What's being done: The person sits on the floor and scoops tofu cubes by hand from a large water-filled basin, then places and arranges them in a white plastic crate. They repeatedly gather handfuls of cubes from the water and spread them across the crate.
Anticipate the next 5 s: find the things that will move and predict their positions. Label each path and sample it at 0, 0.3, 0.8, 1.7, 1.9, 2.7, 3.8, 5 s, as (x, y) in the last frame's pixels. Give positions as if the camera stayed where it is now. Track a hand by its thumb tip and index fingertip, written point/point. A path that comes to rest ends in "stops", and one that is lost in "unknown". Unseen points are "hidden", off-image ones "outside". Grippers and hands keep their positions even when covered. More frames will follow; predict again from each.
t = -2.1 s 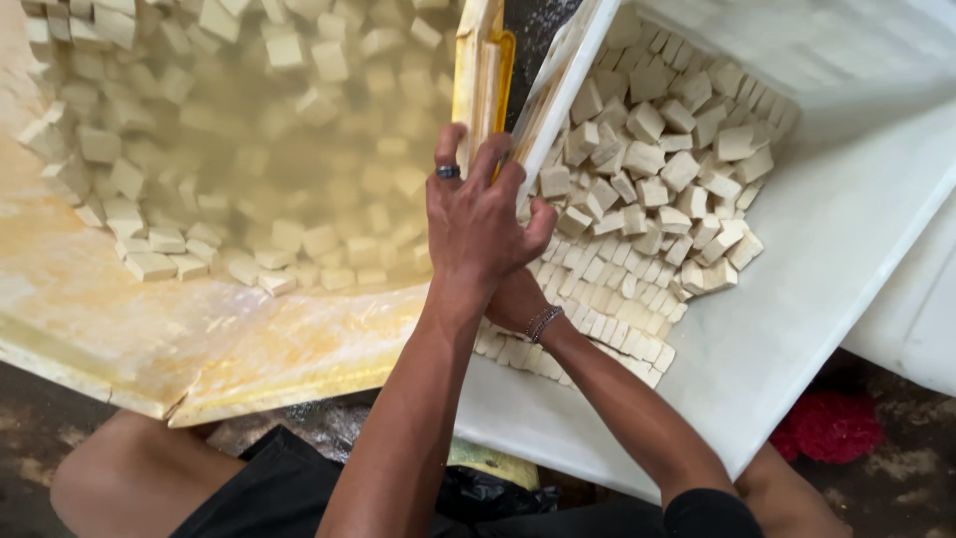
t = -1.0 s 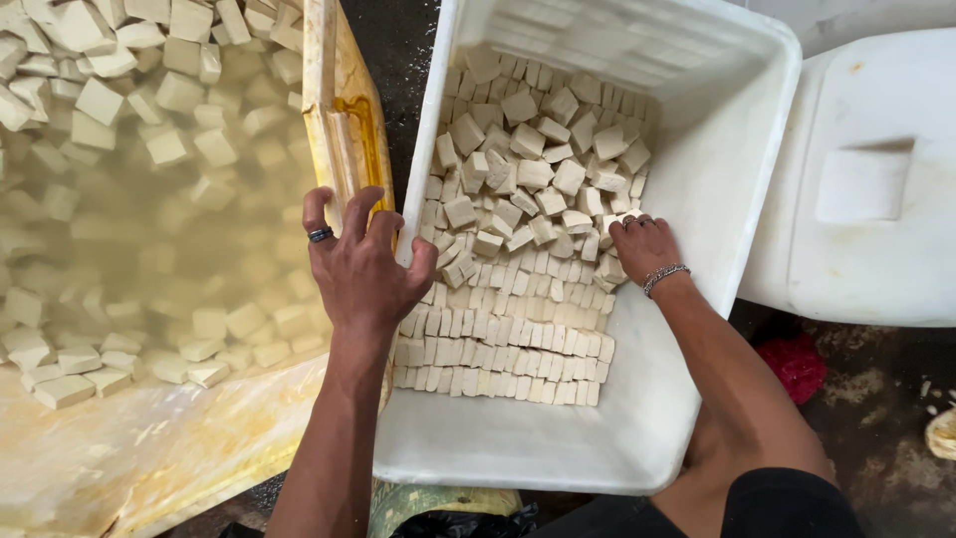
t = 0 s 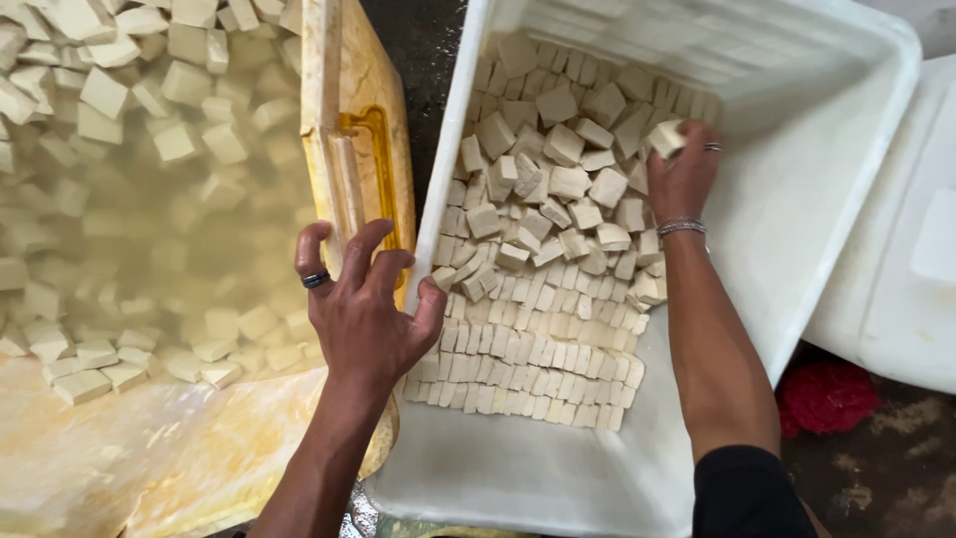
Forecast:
handful of white tofu cubes: (666, 139) (672, 130) (626, 168) (622, 321) (616, 318) (630, 319) stops
handful of white tofu cubes: hidden hidden hidden (652, 228) (652, 228) (628, 200) (601, 187) (581, 192)
left hand: (417, 281)/(405, 264) (418, 280)/(405, 266) (426, 273)/(412, 256) (432, 259)/(413, 246) stops
right hand: (655, 157)/(682, 131) (657, 146)/(697, 116) (596, 173)/(658, 148) (627, 344)/(603, 316) (598, 329)/(606, 305) (620, 203)/(646, 198) (574, 205)/(611, 175) (579, 227)/(592, 171)

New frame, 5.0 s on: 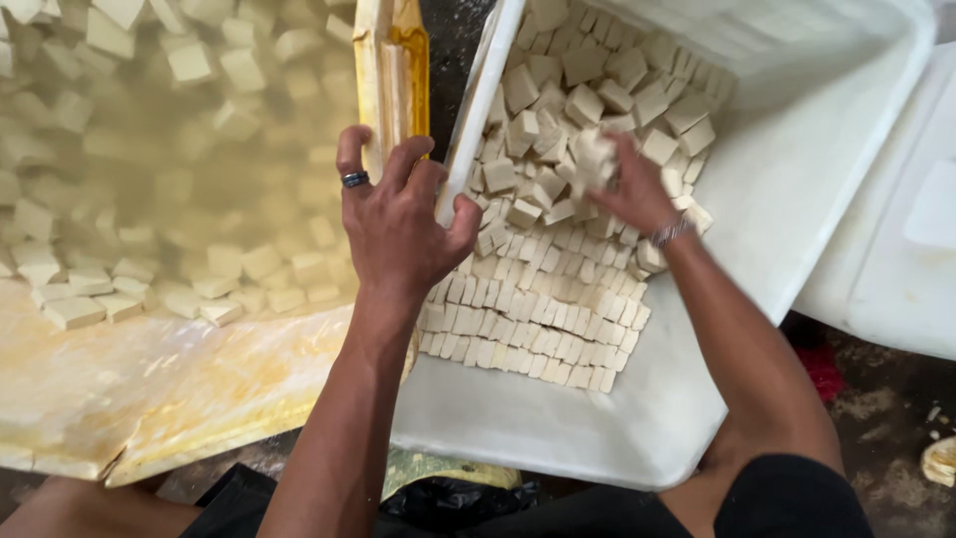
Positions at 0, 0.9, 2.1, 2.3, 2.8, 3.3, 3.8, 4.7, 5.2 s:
handful of white tofu cubes: (593, 158) (558, 283) (555, 289) (555, 289) (555, 289) (555, 289) (555, 289) hidden hidden
handful of white tofu cubes: (560, 212) (560, 212) (560, 212) (570, 214) (528, 220) (550, 219) (579, 243) (518, 273) hidden
right hand: (587, 194)/(604, 140) (561, 298)/(548, 269) (553, 260)/(558, 249) (546, 229)/(553, 210) (512, 233)/(533, 210) (548, 231)/(558, 208) (562, 251)/(582, 232) (535, 284)/(518, 265) (503, 253)/(498, 218)

